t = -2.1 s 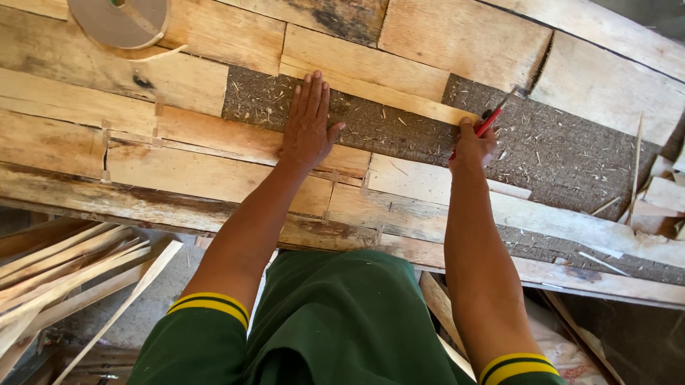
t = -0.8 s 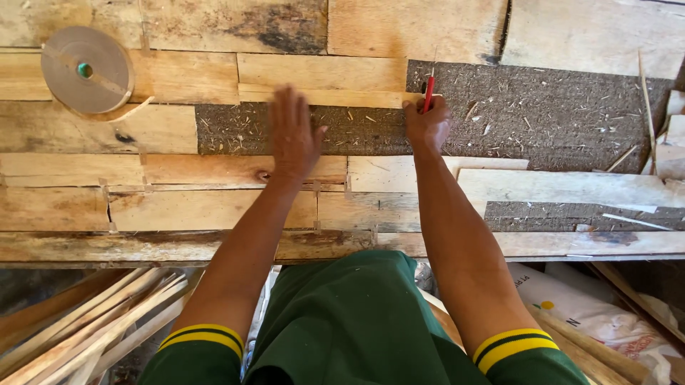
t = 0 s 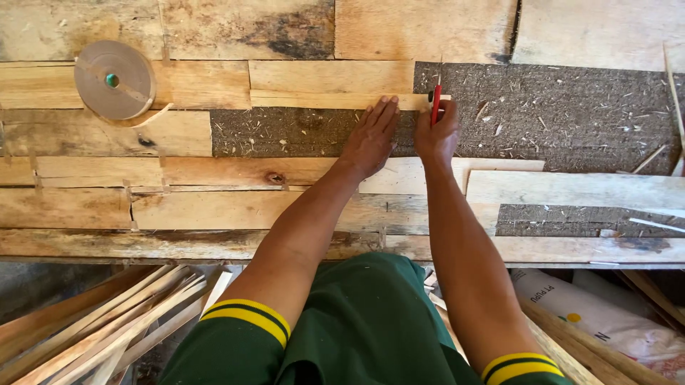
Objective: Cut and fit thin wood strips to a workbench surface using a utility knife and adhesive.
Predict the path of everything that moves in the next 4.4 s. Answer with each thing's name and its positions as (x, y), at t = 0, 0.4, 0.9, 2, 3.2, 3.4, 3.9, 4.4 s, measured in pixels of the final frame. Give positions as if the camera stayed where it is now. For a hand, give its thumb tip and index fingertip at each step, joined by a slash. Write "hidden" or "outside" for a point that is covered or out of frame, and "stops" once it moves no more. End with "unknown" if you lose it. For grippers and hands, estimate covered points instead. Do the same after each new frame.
red utility knife: (436, 102) (412, 131) (410, 130) (407, 130) (407, 147) (414, 143) (414, 132) (425, 130)
right hand: (424, 108)/(435, 106) (410, 151)/(422, 121) (407, 152)/(419, 122) (409, 156)/(416, 120) (407, 167)/(410, 140) (413, 160)/(419, 133) (419, 151)/(418, 123) (429, 152)/(427, 120)

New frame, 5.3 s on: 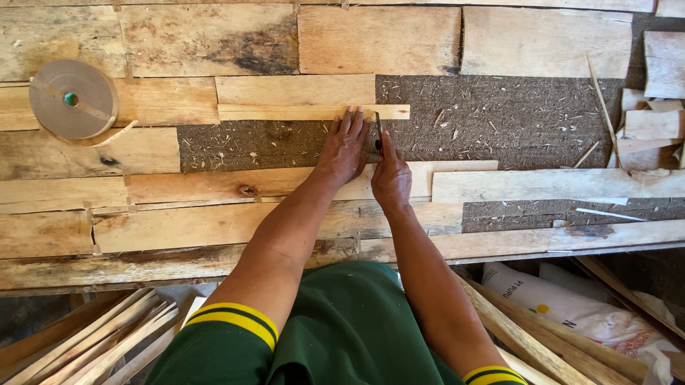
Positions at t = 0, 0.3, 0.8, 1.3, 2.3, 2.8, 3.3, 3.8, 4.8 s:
red utility knife: (380, 139) (378, 138) (377, 139) (400, 130) (408, 154) (427, 146) (432, 151) (429, 151) (415, 150)
thin pale wood strip: (314, 112) (314, 110) (313, 108) (311, 105) (366, 67) (417, 82) (415, 97) (412, 100) (371, 105)
left hand: (362, 153)/(367, 116) (361, 149)/(367, 114) (362, 151)/(366, 115) (356, 144)/(364, 113) (374, 138)/(373, 133) (401, 166)/(398, 168) (405, 176)/(403, 178) (402, 179)/(402, 180) (385, 152)/(385, 150)
right hand: (382, 158)/(387, 131) (382, 151)/(384, 126) (382, 152)/(379, 128) (402, 137)/(403, 137) (395, 170)/(403, 174) (411, 156)/(413, 159) (416, 166)/(419, 167) (415, 169)/(419, 171) (402, 167)/(402, 168)

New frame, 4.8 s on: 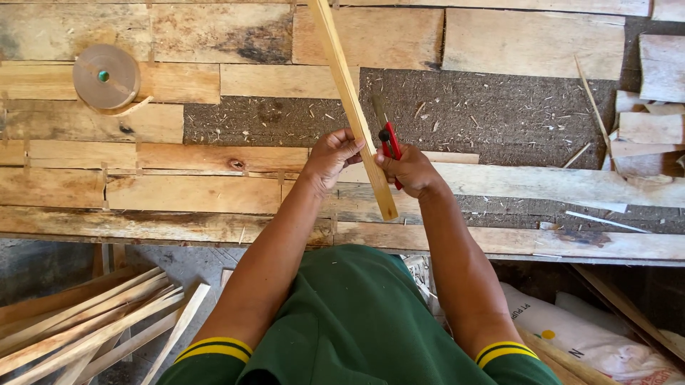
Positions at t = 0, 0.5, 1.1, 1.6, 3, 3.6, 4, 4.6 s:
red utility knife: (390, 139) (408, 117) (392, 137) (389, 136) (387, 145) (389, 138) (388, 138) (385, 131)
thin pale wood strip: (349, 96) (309, 128) (327, 122) stops
left hand: (361, 140)/(363, 139) (336, 127)/(335, 127) (370, 129)/(365, 129) (373, 143)/(375, 117) (365, 144)/(376, 117) stops
right hand: (377, 154)/(378, 157) (403, 126)/(404, 118) (396, 153)/(398, 125) (391, 155)/(395, 126) (392, 160)/(392, 136) (392, 153)/(395, 126) (395, 157)/(395, 129) (391, 147)/(386, 119)

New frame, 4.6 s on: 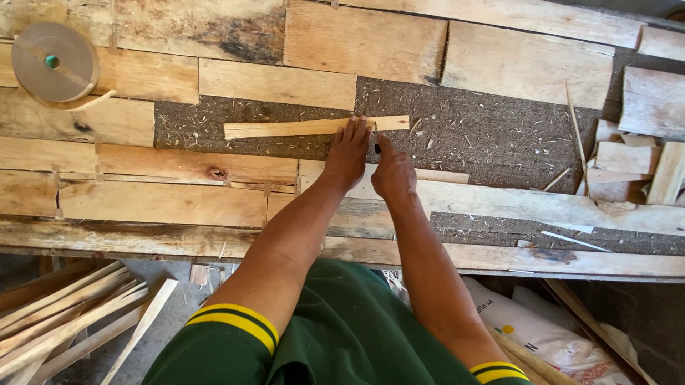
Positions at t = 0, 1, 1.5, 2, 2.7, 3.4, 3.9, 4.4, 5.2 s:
red utility knife: (378, 145) (408, 155) (409, 156) (410, 169) (396, 152) (394, 154) (395, 182) (395, 190) (401, 191)
thin pale wood strip: (316, 127) (313, 129) (341, 84) (389, 99) (386, 80) (386, 86) stops
narrow wood sliver offcut: hidden hidden hidden hidden hidden hidden hidden (393, 100) (402, 86)
left hand: (355, 153)/(369, 124) (335, 124)/(341, 121) (366, 122)/(373, 129) (359, 144)/(385, 133) (371, 163)/(383, 146) (369, 162)/(384, 145) (367, 162)/(384, 143) (373, 164)/(391, 143) (376, 140)/(377, 122)
right hand: (383, 163)/(380, 133) (403, 165)/(411, 163) (402, 166)/(405, 159) (399, 176)/(406, 172) (399, 164)/(401, 144) (400, 167)/(399, 144) (401, 194)/(399, 173) (399, 200)/(400, 180) (394, 203)/(402, 190)

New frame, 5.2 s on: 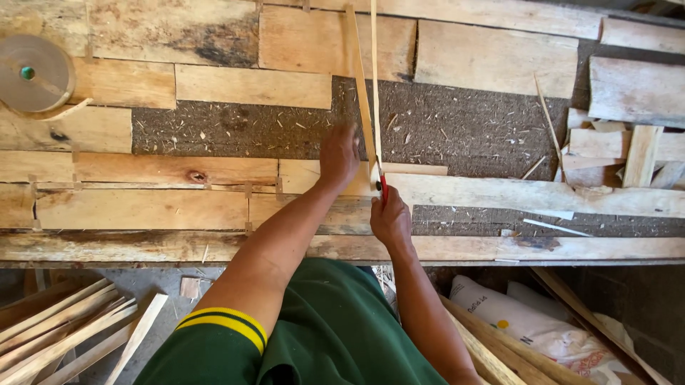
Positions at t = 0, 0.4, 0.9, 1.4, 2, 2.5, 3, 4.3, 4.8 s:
red utility knife: (382, 187) (382, 190) (417, 191) (482, 184) (475, 200) stops
thin pale wood strip: (361, 86) (360, 82) (304, 67) (295, 99) (282, 138) (253, 108) (240, 104) stops
narrow wood sliver offcut: (376, 86) (389, 84) (471, 85) (501, 106) (491, 90) stops
left hand: (354, 139)/(354, 122) (369, 136)/(368, 132) (361, 116)/(360, 114) (354, 134)/(351, 138) (340, 152)/(339, 151) (261, 143)/(261, 140) (151, 122)/(150, 100) (155, 126)/(158, 98) (155, 127)/(157, 96)
right hand: (375, 198)/(382, 186) (377, 197)/(380, 188) (401, 198)/(398, 190) (474, 195)/(488, 190) (368, 159)/(364, 149) (332, 123)/(331, 123) (324, 107)/(324, 108) (321, 110)/(324, 108) (319, 111)/(322, 108)

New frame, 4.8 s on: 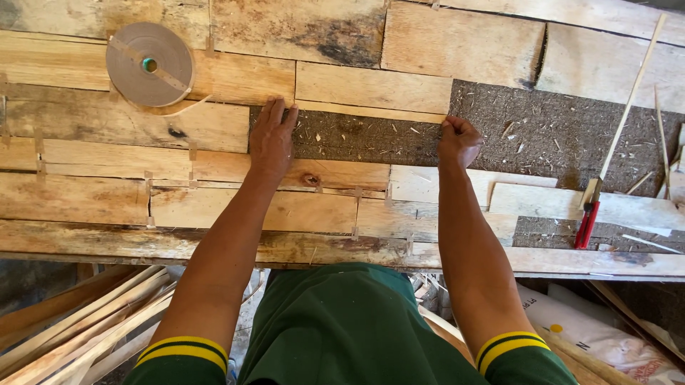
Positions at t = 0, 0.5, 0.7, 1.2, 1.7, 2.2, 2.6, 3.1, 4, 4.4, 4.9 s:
red utility knife: (589, 218) (589, 218) (589, 218) (589, 218) (589, 218) (597, 208) (595, 208) (555, 231) (574, 236) (585, 216) (601, 196)
narrow wood sliver offcut: (628, 110) (628, 110) (628, 110) (628, 110) (628, 110) (631, 119) (623, 129) (650, 156) (681, 227) (661, 216) (643, 229)
left hand: (286, 134)/(295, 104) (284, 131)/(295, 106) (284, 129)/(289, 103) (286, 127)/(286, 98) (328, 201)/(327, 186) (414, 249)/(417, 236) (434, 262)/(437, 249) (528, 237)/(524, 222) (517, 241)/(518, 238) (488, 239)/(480, 227) (374, 243)/(371, 238)
right hand: (446, 123)/(448, 120) (446, 123)/(449, 119) (447, 123)/(451, 119) (458, 125)/(460, 121) (491, 194)/(496, 187) (582, 220)/(611, 211) (596, 221)/(605, 219) (565, 237)/(564, 233) (583, 230)/(585, 229) (581, 204)/(593, 208) (591, 202)/(598, 197)

